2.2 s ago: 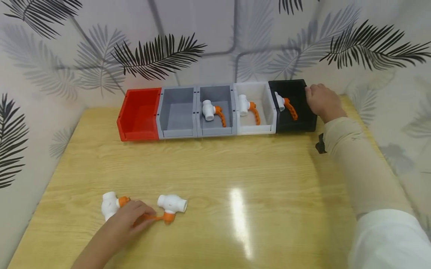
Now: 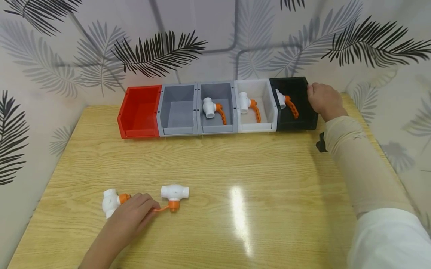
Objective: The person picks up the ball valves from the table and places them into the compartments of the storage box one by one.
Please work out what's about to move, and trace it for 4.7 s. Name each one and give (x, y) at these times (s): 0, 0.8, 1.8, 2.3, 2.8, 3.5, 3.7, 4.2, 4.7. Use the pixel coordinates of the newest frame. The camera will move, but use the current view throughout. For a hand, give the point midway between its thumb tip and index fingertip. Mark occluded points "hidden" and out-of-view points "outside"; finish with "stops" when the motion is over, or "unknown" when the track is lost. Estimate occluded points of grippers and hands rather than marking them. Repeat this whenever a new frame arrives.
white ball valve with orange handle: (174, 197) (175, 189) (170, 161) (168, 148) (171, 139) (173, 131) (174, 128) (175, 121) (177, 115)
left hand: (164, 205) (166, 200) (165, 178) (165, 167) (170, 158) (172, 148) (173, 145) (175, 138) (177, 131)

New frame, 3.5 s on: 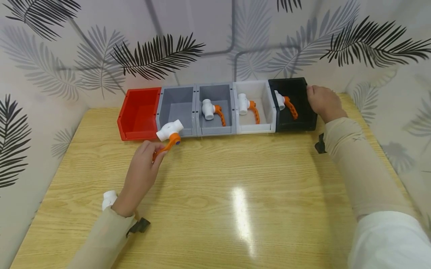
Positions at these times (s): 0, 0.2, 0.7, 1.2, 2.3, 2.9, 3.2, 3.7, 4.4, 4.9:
white ball valve with orange handle: (172, 133) (173, 130) (174, 123) (176, 117) (180, 115) (182, 113) (183, 111) stops
left hand: (171, 150) (172, 147) (174, 140) (176, 133) (180, 127) (182, 125) (183, 123) (185, 122) stops

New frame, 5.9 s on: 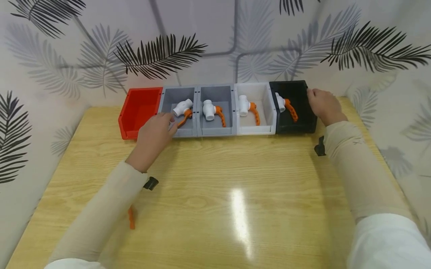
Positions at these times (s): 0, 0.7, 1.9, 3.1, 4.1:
white ball valve with orange handle: (131, 217) (131, 217) (131, 217) (112, 185) (111, 182)
left hand: (180, 126) (145, 162) (143, 200) (132, 194) (126, 196)

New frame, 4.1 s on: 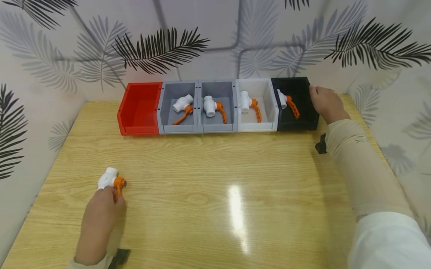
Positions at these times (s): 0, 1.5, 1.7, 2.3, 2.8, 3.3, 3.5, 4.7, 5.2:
white ball valve with orange handle: (112, 180) (113, 174) (111, 170) (110, 152) (120, 133) (128, 120) (131, 115) (144, 105) (145, 102)
left hand: (127, 194) (128, 186) (126, 184) (125, 169) (131, 152) (138, 139) (141, 134) (151, 121) (152, 119)

